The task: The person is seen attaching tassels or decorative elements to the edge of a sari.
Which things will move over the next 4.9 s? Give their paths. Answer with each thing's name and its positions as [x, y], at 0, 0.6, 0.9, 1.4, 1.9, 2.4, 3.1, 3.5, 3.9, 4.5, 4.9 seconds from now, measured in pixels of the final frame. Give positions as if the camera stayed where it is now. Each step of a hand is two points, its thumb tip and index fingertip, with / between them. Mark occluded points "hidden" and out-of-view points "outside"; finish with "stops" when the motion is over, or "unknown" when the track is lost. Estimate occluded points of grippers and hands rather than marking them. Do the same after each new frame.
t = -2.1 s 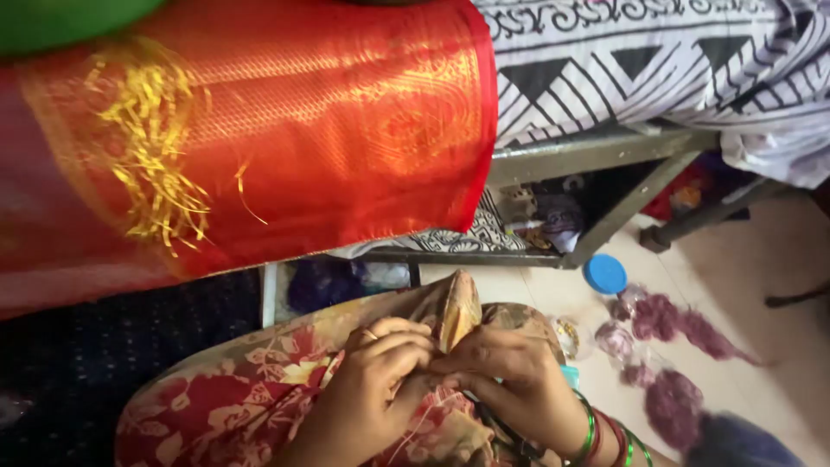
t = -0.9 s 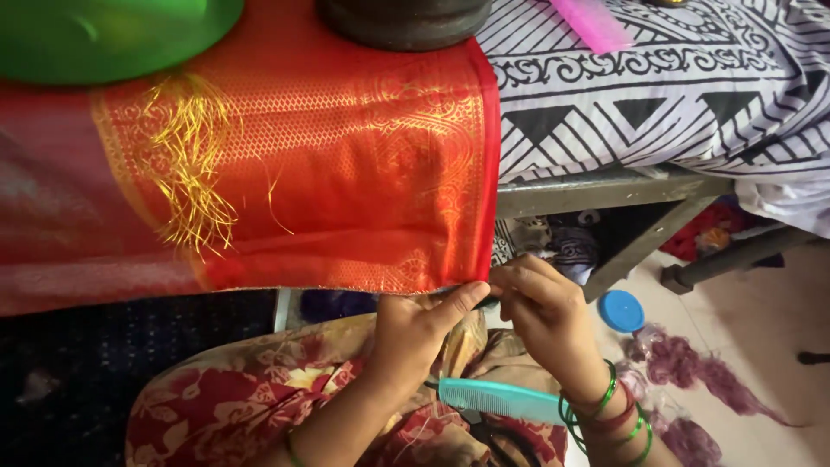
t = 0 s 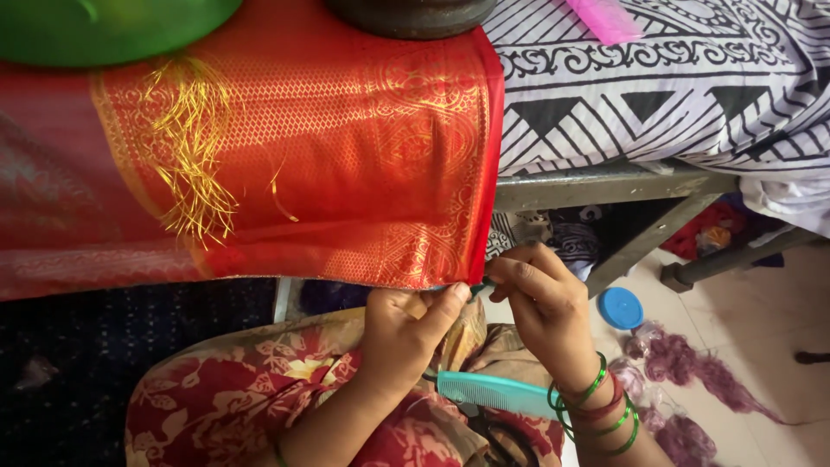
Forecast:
green silk thread bundle: [485, 283] [476, 294] [472, 299] [464, 308] [465, 314] [465, 297] [469, 298] [467, 300] [611, 183] [576, 380] [466, 301]
red sari with gold border: [279, 166] [277, 168] [276, 170] [272, 169] [271, 172] [278, 176] [283, 157] [291, 167] [287, 165] [306, 190] [284, 168]
left hand: [462, 290]/[468, 278] [463, 300]/[468, 297] [470, 297]/[470, 266] [467, 254]/[482, 257] [467, 274]/[490, 255] [466, 270]/[476, 251] [469, 262]/[491, 255] [469, 252]/[485, 240] [464, 253]/[476, 250] [460, 301]/[467, 275] [464, 282]/[483, 290]
right hand: [510, 278]/[492, 268] [506, 281]/[486, 270] [499, 291]/[482, 280] [484, 296]/[470, 287] [485, 286]/[503, 271] [480, 284]/[497, 277] [529, 246]/[541, 241] [530, 228]/[539, 231] unknown

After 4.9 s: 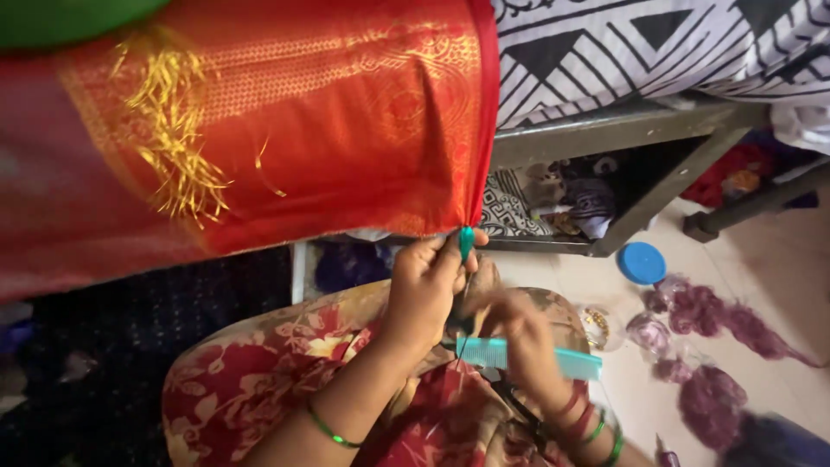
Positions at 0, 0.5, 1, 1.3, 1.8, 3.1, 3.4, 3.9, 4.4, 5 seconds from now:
teal plastic comb: [529, 358] [529, 358] [508, 351] [570, 355] [554, 247] [554, 258] [515, 348] [479, 363] stops
green silk thread bundle: [466, 257] [452, 281] [440, 260] [435, 264] [453, 261] [459, 247] [461, 273] [463, 299] [474, 276] [466, 279]
red sari with gold border: [263, 130] [259, 152] [268, 145] [270, 129] [285, 126] [276, 120] [280, 131] [258, 133] [268, 132] [268, 129]
left hand: [462, 236]/[482, 243] [449, 253]/[437, 216] [458, 222]/[463, 225] [460, 220]/[467, 224] [477, 222]/[483, 225] [472, 210]/[477, 214] [468, 229]/[481, 238] [471, 260]/[481, 270] [484, 234]/[490, 230] [477, 232]/[482, 232]
right hand: [512, 322]/[474, 308] [466, 237]/[452, 243] [507, 359]/[502, 338] [590, 356]/[574, 336] [564, 257]/[543, 244] [546, 266]/[526, 255] [526, 369]/[512, 335] [477, 225]/[458, 232] [482, 246]/[484, 223] [478, 238]/[474, 209]

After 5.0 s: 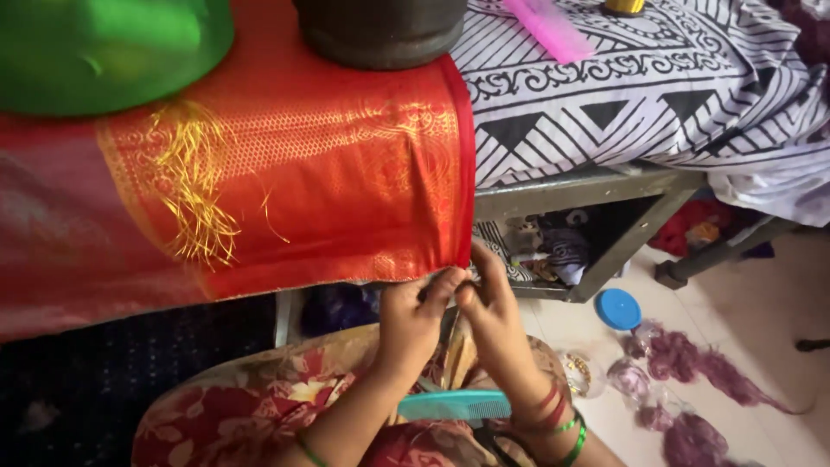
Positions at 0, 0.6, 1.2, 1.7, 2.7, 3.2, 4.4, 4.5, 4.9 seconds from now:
green silk thread bundle: [449, 318] [453, 323] [455, 325] [446, 305] [440, 295] [440, 346] [418, 333] [416, 342] [423, 323]
red sari with gold border: [266, 179] [274, 168] [270, 180] [265, 185] [255, 178] [269, 184] [271, 183] [270, 185] [283, 179]
left hand: [458, 274]/[463, 274] [463, 278]/[456, 274] [461, 287]/[461, 287] [449, 270]/[454, 265] [429, 279]/[444, 280] [443, 303]/[458, 297] [450, 300]/[452, 305] [457, 301]/[452, 308] [438, 283]/[444, 286]
right hand: [459, 280]/[455, 252] [471, 280]/[454, 274] [470, 288]/[455, 300] [460, 282]/[464, 272] [525, 358]/[523, 369] [474, 343]/[462, 316] [481, 305]/[480, 294] [472, 281]/[465, 272] [438, 281]/[402, 275]

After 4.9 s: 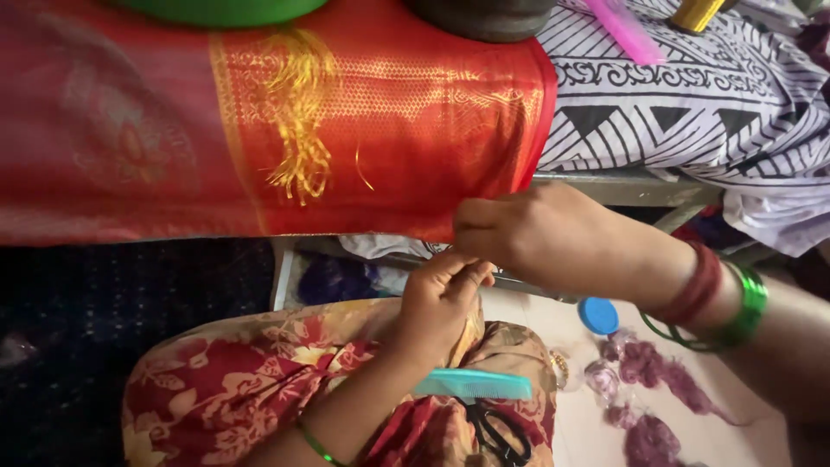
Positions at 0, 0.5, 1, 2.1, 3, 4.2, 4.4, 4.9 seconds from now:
green silk thread bundle: [468, 301] [480, 280] [501, 310] [487, 305] [485, 271] [513, 298] [498, 307] [504, 306]
red sari with gold border: [353, 136] [388, 141] [346, 139] [344, 133] [375, 144] [355, 140] stops
left hand: [486, 266]/[489, 270] [507, 265]/[500, 260] [501, 278]/[502, 272] [502, 280]/[500, 269] [508, 267]/[497, 255] [470, 250]/[476, 269] [508, 281]/[498, 275] [511, 278]/[505, 279]
right hand: [507, 259]/[473, 248] [511, 246]/[495, 247] [544, 270]/[537, 261] [554, 270]/[549, 253] [513, 251]/[487, 239] [519, 267]/[516, 272] [521, 269]/[516, 271] [524, 268]/[529, 261]

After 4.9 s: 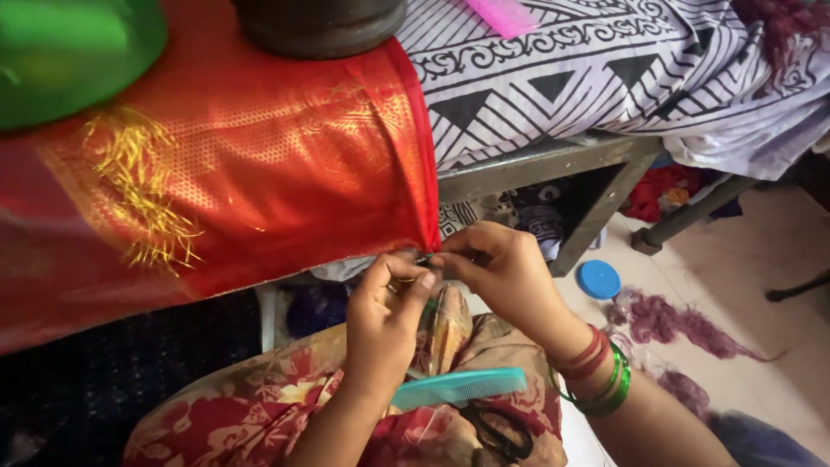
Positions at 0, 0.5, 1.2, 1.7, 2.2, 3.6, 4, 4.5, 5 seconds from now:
green silk thread bundle: [429, 305] [422, 273] [425, 307] [416, 313] [416, 300] hidden [400, 307] [403, 305] [406, 303]
red sari with gold border: [227, 184] [229, 181] [239, 180] [222, 179] [229, 187] [201, 183] [229, 186] [204, 187] [209, 180]
left hand: [429, 276]/[423, 278] [422, 292]/[420, 288] [421, 280]/[419, 273] [422, 281]/[423, 277] [443, 294]/[436, 285] [422, 269]/[428, 252] [402, 267]/[400, 267] [397, 275]/[393, 272] [396, 265]/[383, 267]
right hand: [440, 262]/[445, 253] [475, 266]/[457, 256] [450, 274]/[429, 252] [447, 279]/[430, 261] [454, 256]/[451, 248] [457, 266]/[441, 263] [422, 261]/[410, 223] [424, 265]/[410, 256] [454, 265]/[454, 262]

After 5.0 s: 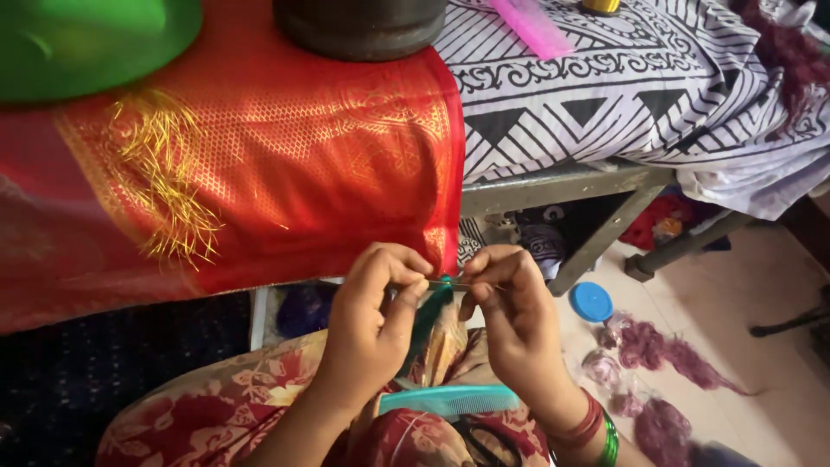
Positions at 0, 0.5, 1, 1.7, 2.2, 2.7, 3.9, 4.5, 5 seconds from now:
teal plastic comb: [449, 400] [449, 400] [449, 400] [449, 400] [449, 400] [449, 400] [449, 400] [423, 421] [437, 415]
black-handled scissors: [469, 432] [469, 432] [480, 465] [550, 380] [587, 353] [553, 296] [504, 291] [444, 466] [444, 466]
green silk thread bundle: [428, 319] [441, 290] [450, 310] [442, 307] [423, 295] [431, 307] [414, 289] [371, 337] [371, 317]
red sari with gold border: [243, 178] [246, 184] [274, 200] [250, 197] [238, 199] [244, 184] [235, 180] [239, 189] [239, 189]
left hand: [422, 280]/[410, 281] [437, 310]/[436, 305] [442, 285]/[439, 285] [427, 294]/[424, 293] [428, 270]/[417, 258] [435, 268]/[445, 265] [423, 274]/[432, 275] [380, 301]/[396, 311] [316, 293]/[327, 293]
right hand: [476, 284]/[479, 281] [462, 323]/[455, 314] outside [590, 444]/[579, 416] [607, 409]/[610, 386] [586, 359]/[594, 316] [525, 350]/[552, 305] [454, 430]/[442, 380] [423, 322]/[417, 318]

